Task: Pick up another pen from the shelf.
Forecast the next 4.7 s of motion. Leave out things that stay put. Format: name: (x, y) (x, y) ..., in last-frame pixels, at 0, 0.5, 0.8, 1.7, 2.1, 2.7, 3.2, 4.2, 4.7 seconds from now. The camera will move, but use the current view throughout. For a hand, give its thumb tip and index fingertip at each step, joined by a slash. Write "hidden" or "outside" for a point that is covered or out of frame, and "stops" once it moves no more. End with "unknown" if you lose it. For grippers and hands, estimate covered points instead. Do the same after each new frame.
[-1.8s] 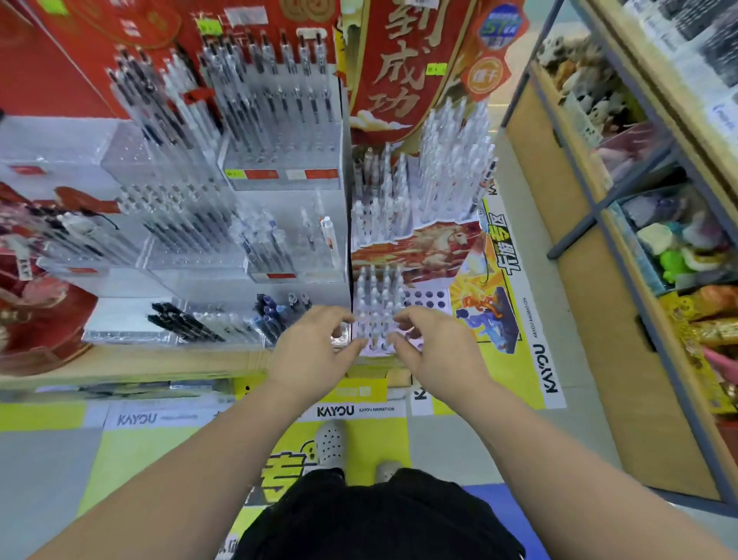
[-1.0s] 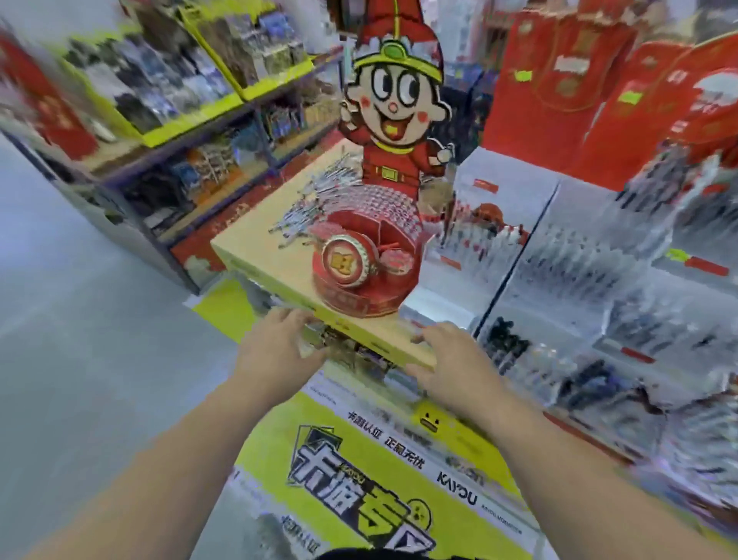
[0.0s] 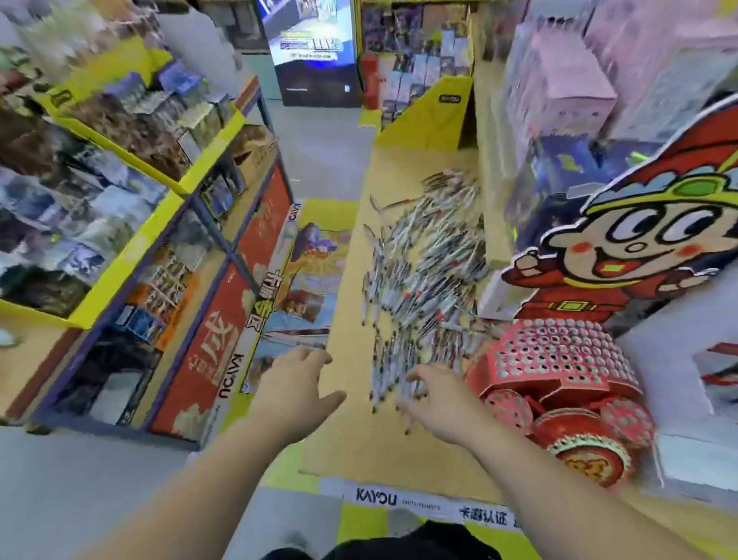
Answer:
bunch of white and clear pens: hidden hidden hidden hidden hidden (424, 185) (414, 190) (438, 169) (435, 172)
left hand: (348, 388)/(329, 354) (304, 282)/(313, 264) (318, 257)/(332, 242) (402, 197)/(419, 192) (402, 195)/(426, 197) (423, 190)/(426, 195) (427, 186)/(424, 197) (445, 170)/(437, 174) (439, 170)/(438, 177)
right hand: (396, 394)/(405, 376) (338, 314)/(359, 314) (340, 299)/(358, 306) (432, 233)/(450, 247) (433, 232)/(447, 247) (435, 232)/(431, 232) (400, 183)/(416, 194) (448, 187)/(463, 196) (453, 187)/(463, 192)

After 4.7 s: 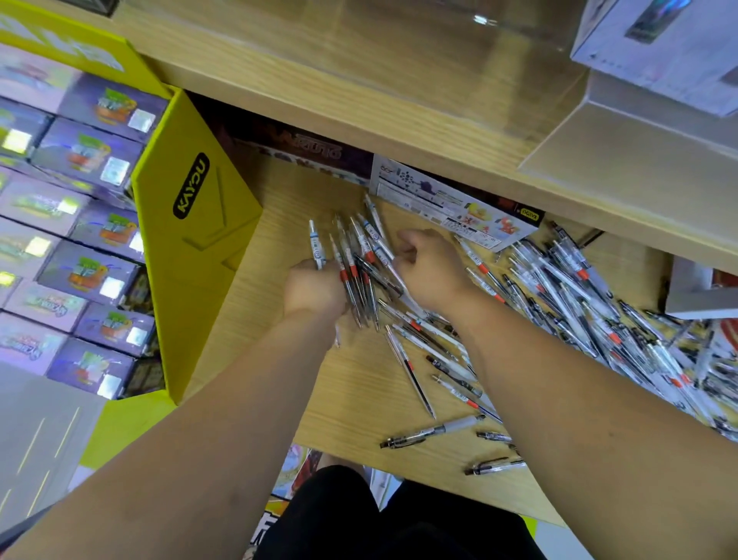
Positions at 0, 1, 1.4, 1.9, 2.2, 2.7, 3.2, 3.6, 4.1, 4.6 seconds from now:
bunch of white and clear pens: (322, 271) (359, 258) (357, 263) (374, 289) (395, 316) (429, 331) (433, 339) (387, 338) (364, 355) (372, 353)
left hand: (332, 265)/(327, 267) (364, 254)/(365, 253) (348, 237)/(356, 241) (372, 267)/(381, 261) (390, 291)/(403, 289) (443, 308)/(440, 299) (463, 326)/(447, 310) (414, 329)/(401, 314) (388, 347)/(379, 333) (394, 343)/(387, 330)
right hand: (398, 257)/(399, 239) (374, 252)/(361, 244) (371, 251)/(358, 247) (382, 270)/(374, 258) (399, 301)/(410, 287) (452, 321)/(452, 301) (460, 335)/(459, 323) (491, 322)/(481, 310) (471, 367)/(481, 341) (483, 370)/(493, 352)

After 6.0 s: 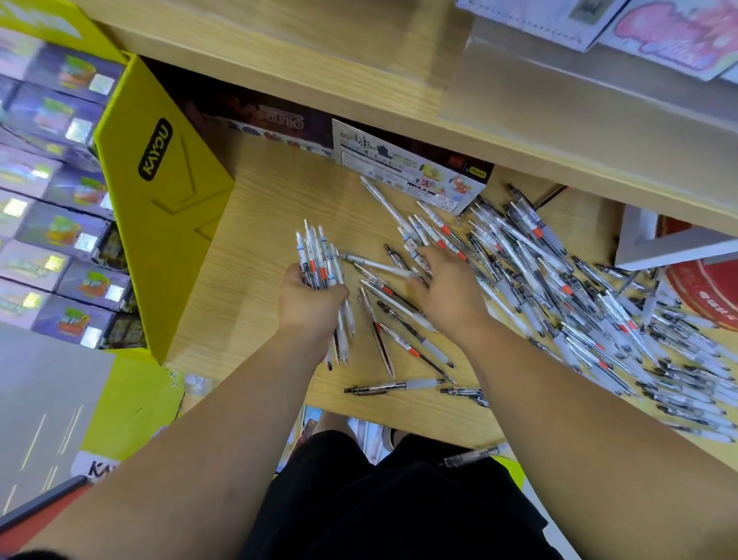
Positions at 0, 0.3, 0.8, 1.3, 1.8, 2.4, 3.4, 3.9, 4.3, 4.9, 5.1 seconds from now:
bunch of white and clear pens: (324, 289) (333, 298) (340, 306) (381, 342) (391, 402) (324, 462) (321, 454) (327, 447) (317, 482) outside (379, 533)
black-clip gel pen: (475, 456) hidden hidden hidden hidden hidden (349, 424) (351, 406) (321, 454) outside (572, 446)
left hand: (342, 289)/(329, 270) (354, 295)/(337, 274) (364, 307)/(342, 282) (403, 346)/(391, 322) (413, 402)/(399, 384) (350, 461)/(330, 443) (332, 450)/(319, 445) (334, 442)/(318, 443) (324, 475)/(304, 472) outside (399, 510)/(384, 522)
right hand: (412, 276)/(417, 250) (435, 293)/(435, 271) (441, 296)/(441, 280) (487, 341)/(486, 338) (530, 413)/(526, 418) (454, 463)/(454, 467) (361, 407)/(370, 411) (360, 398)/(366, 399) (335, 439)/(336, 434) (459, 425)/(446, 401) (516, 345)/(509, 334)

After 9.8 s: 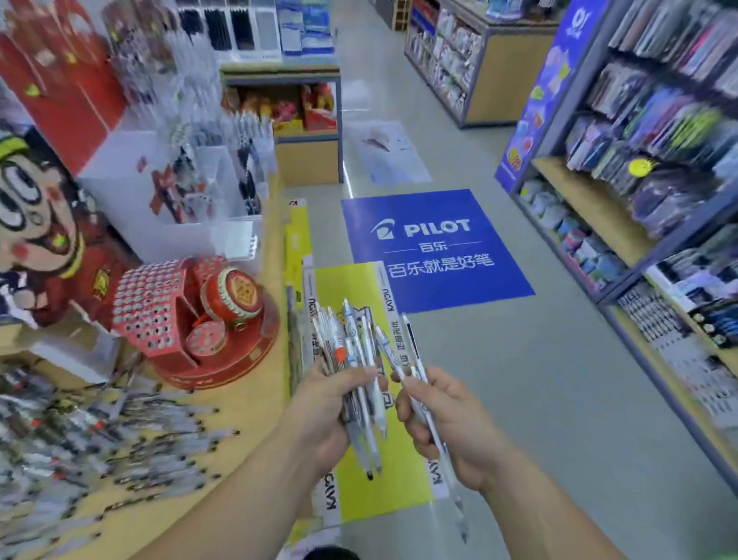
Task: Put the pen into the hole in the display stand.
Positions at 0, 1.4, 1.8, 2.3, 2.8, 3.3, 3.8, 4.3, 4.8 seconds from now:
bunch of white and clear pens: (351, 379) (309, 137) (261, 128) (256, 106) (264, 112) (264, 111) (277, 121) (283, 129) (281, 133)
white retractable pen: (401, 375) (318, 137) (284, 116) (295, 101) (287, 97) (277, 96) (277, 100) (279, 104) (265, 101)
white pen with black clip: (432, 416) (340, 137) (308, 116) (301, 103) (285, 97) (277, 96) (275, 98) (276, 100) (269, 89)
left hand: (380, 374)/(369, 363) (314, 123)/(311, 135) (264, 114)/(261, 122) (256, 98)/(263, 106) (262, 100)/(265, 111) (259, 96)/(257, 113) (270, 113)/(270, 121) (275, 120)/(275, 130) (273, 118)/(272, 139)
right hand: (399, 385)/(395, 389) (318, 136)/(318, 142) (282, 113)/(280, 116) (270, 89)/(268, 108) (269, 95)/(265, 101) (257, 92)/(258, 98) (258, 94)/(259, 99) (257, 95)/(258, 102) (255, 90)/(258, 94)

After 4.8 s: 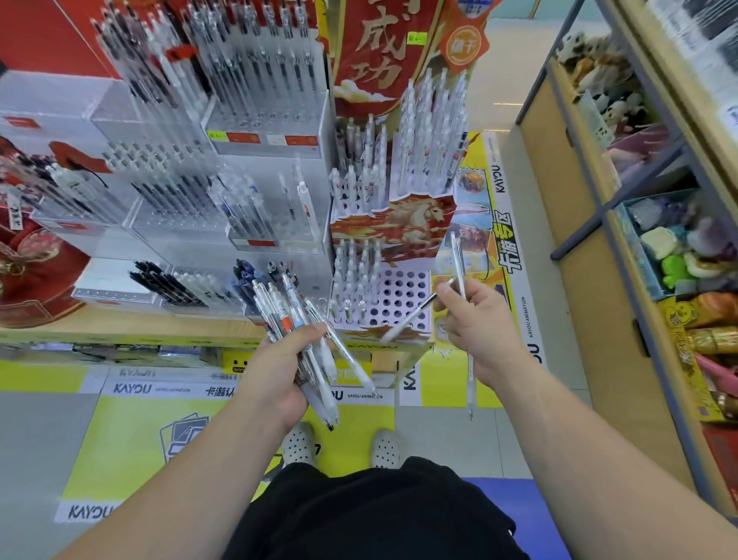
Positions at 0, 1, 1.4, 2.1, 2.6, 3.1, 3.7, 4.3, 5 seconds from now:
bunch of white and clear pens: (297, 344) (288, 348) (286, 344) (252, 293) outside outside outside outside outside
white retractable pen: (415, 312) (405, 294) (404, 291) (374, 251) (125, 195) outside outside outside outside
white pen with black clip: (465, 321) (460, 307) (452, 297) (431, 246) (164, 119) outside outside outside outside
left hand: (324, 326)/(315, 327) (314, 324)/(306, 329) (311, 323)/(302, 320) (279, 269)/(281, 268) (22, 189)/(49, 198) outside outside outside outside
right hand: (440, 286)/(436, 295) (441, 274)/(433, 283) (435, 270)/(429, 285) (409, 210)/(393, 212) (143, 136)/(135, 142) outside outside outside outside

